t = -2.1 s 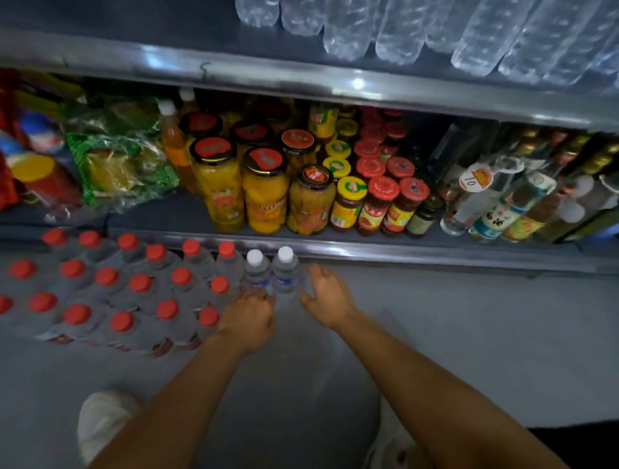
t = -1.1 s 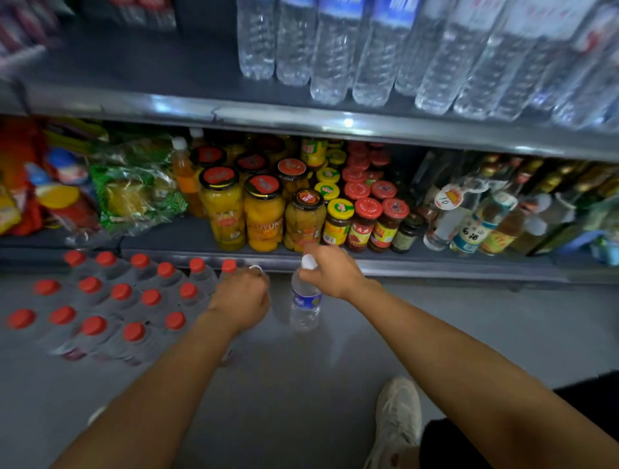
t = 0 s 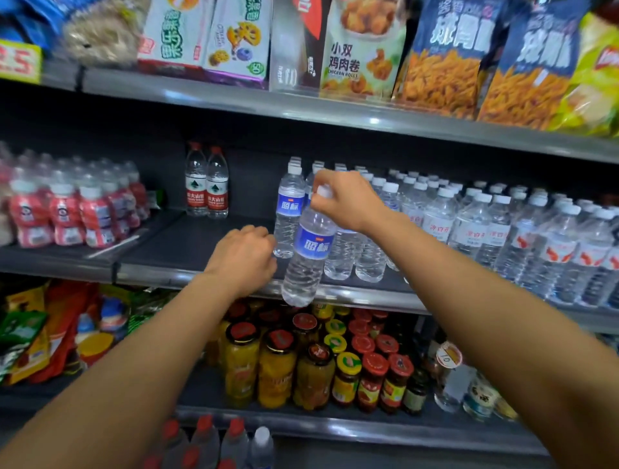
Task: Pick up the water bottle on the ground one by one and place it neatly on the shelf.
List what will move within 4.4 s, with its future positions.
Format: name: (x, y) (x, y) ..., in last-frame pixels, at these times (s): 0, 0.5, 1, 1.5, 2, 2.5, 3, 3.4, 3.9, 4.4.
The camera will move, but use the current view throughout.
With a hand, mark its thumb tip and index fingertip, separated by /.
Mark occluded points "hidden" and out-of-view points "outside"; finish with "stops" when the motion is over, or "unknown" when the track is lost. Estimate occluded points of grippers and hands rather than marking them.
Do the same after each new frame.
blue-label water bottle with white cap: (311, 249) (314, 226) (314, 225) (313, 225) (299, 227) stops
blue-label water bottle with white cap: (261, 451) (261, 451) (261, 451) (261, 451) (261, 451) (261, 451) (261, 451) (256, 464) (275, 461) (279, 338)
left hand: (276, 251)/(274, 237) (277, 243)/(275, 234) (278, 241)/(277, 233) (282, 237)/(282, 229) (287, 279)/(288, 266) (261, 468)/(264, 451) outside outside outside (239, 349)/(242, 329)
right hand: (317, 198)/(319, 196) (316, 185)/(315, 181) (313, 181)/(321, 177) (309, 183)/(324, 175) (314, 267)/(324, 246) outside/(284, 453) outside/(280, 452) (254, 439)/(265, 420) (272, 431)/(285, 419) (272, 289)/(287, 274)

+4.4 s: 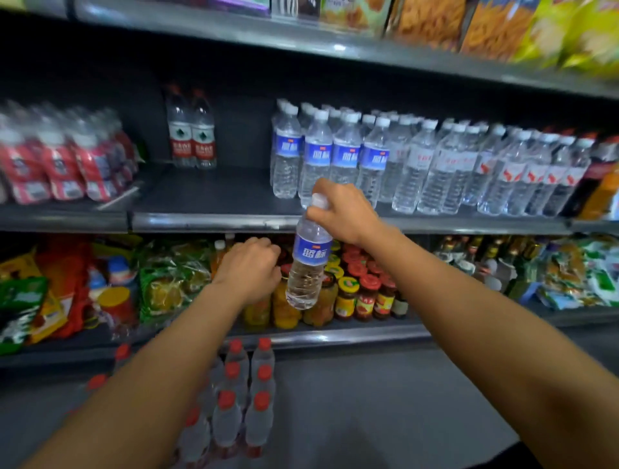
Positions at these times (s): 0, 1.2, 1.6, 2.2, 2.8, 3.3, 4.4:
blue-label water bottle with white cap: (309, 253) (290, 164) (292, 165) (290, 147) stops
left hand: (282, 262)/(278, 250) (254, 183)/(251, 176) (249, 184)/(247, 178) (252, 179)/(249, 171) (255, 296)/(255, 285) (236, 440)/(236, 431) (223, 438)/(223, 420)
right hand: (307, 209)/(315, 197) (286, 117)/(291, 114) (283, 116)/(292, 112) (289, 133)/(295, 114) (278, 298)/(282, 282) (266, 430)/(278, 400) (250, 415)/(275, 397)

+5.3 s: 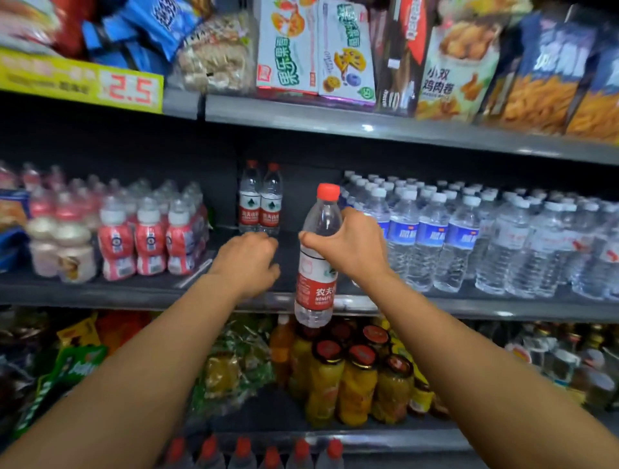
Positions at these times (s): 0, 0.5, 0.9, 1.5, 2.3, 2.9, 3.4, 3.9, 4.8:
red-label water bottle with red cap: (318, 256) (305, 212) (296, 203) stops
left hand: (280, 261)/(273, 242) (256, 234)/(250, 223) (257, 230)/(253, 223) (258, 236)/(256, 228) (264, 248)/(260, 237) (284, 411)/(279, 391) outside outside outside
right hand: (302, 233)/(330, 231) (292, 194)/(309, 198) (283, 188)/(299, 191) (279, 186)/(298, 190) (291, 237)/(292, 227) (310, 420)/(309, 394) outside outside outside/(336, 460)

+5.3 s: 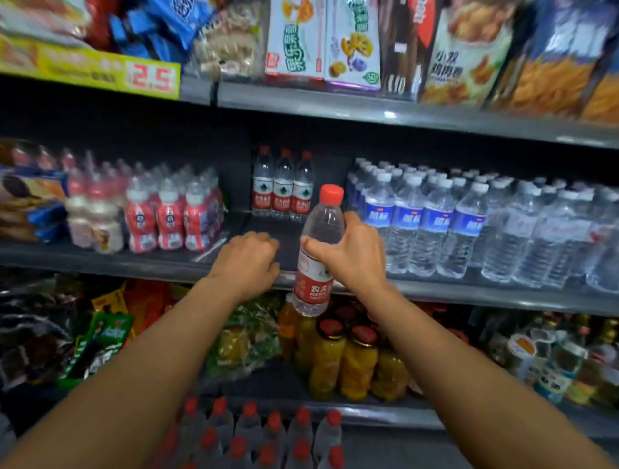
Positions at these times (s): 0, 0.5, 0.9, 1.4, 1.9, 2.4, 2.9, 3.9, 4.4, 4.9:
red-label water bottle with red cap: (318, 251) (319, 195) (325, 192) (323, 190) (324, 190) (324, 177) stops
red-label water bottle with red cap: outside outside outside outside outside outside outside outside outside (294, 388)
left hand: (279, 259)/(275, 246) (279, 209)/(274, 202) (284, 208)/(280, 202) (282, 212)/(281, 205) (280, 214)/(279, 207) (276, 220)/(274, 210) (273, 317)/(273, 302) outside outside (259, 408)/(255, 393)
right hand: (303, 237)/(332, 231) (307, 176)/(333, 178) (312, 176)/(336, 178) (310, 175)/(328, 179) (318, 180)/(326, 184) (303, 212)/(306, 201) (294, 335)/(295, 314) outside outside (280, 394)/(303, 367)

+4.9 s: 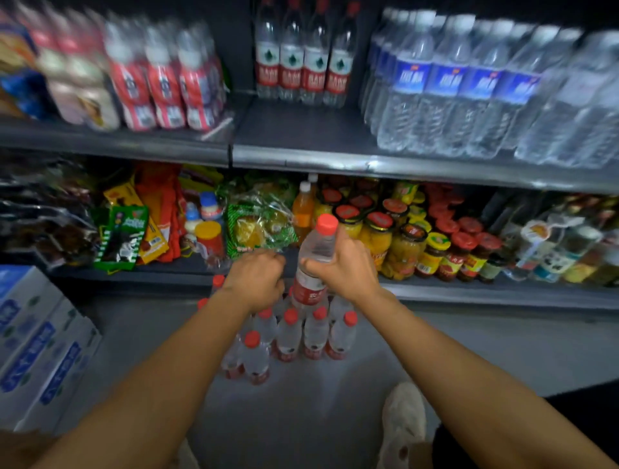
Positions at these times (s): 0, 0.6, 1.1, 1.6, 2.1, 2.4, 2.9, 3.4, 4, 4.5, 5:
red-label water bottle with red cap: (314, 261) (335, 69) (339, 66) (343, 68) (343, 70) (340, 77) stops
red-label water bottle with red cap: (342, 335) (342, 335) (342, 335) (342, 335) (342, 335) (342, 335) (342, 335) (342, 335) (343, 331) (345, 330) (358, 296)
left hand: (283, 275)/(278, 264) (298, 78)/(292, 66) (297, 77)/(293, 70) (301, 86)/(298, 77) (293, 84)/(291, 74) (287, 87)/(286, 71) (304, 202)/(304, 192) (303, 345)/(303, 335) (308, 392)/(309, 382) (303, 405)/(303, 397) (306, 331)/(305, 324)
right hand: (304, 261)/(325, 239) (322, 33)/(357, 27) (327, 35)/(357, 26) (330, 38)/(358, 30) (332, 48)/(357, 37) (315, 78)/(319, 58) (330, 211)/(328, 183) (348, 338)/(352, 318) (335, 346)/(353, 327) (333, 339)/(352, 328) (343, 293)/(366, 282)

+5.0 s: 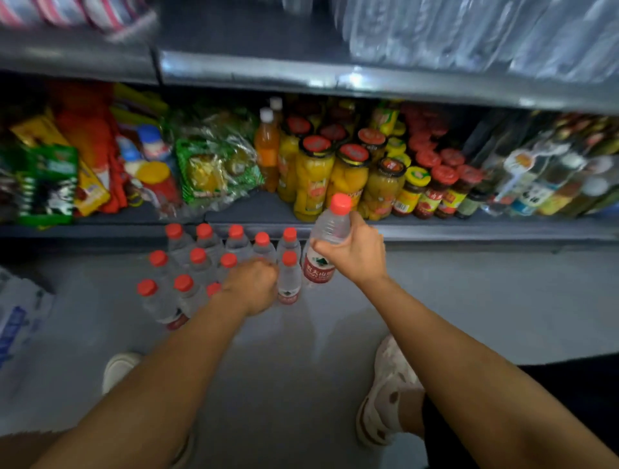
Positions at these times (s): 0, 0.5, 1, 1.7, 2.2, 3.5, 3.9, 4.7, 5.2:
red-label water bottle with red cap: (326, 240) (290, 28) outside outside outside outside stops
red-label water bottle with red cap: (215, 292) (215, 292) (215, 292) (215, 292) (215, 292) (215, 292) (215, 292) (218, 305) (218, 269)
left hand: (273, 280)/(272, 273) (244, 87)/(241, 72) outside outside outside (258, 259)/(258, 248) (233, 349)/(231, 338) (196, 353)/(194, 342) (186, 290)/(184, 280)
right hand: (310, 237)/(337, 224) (270, 10)/(306, 3) outside outside outside (297, 255)/(295, 248) (268, 334)/(269, 320) (209, 313)/(231, 293) (207, 262)/(233, 235)

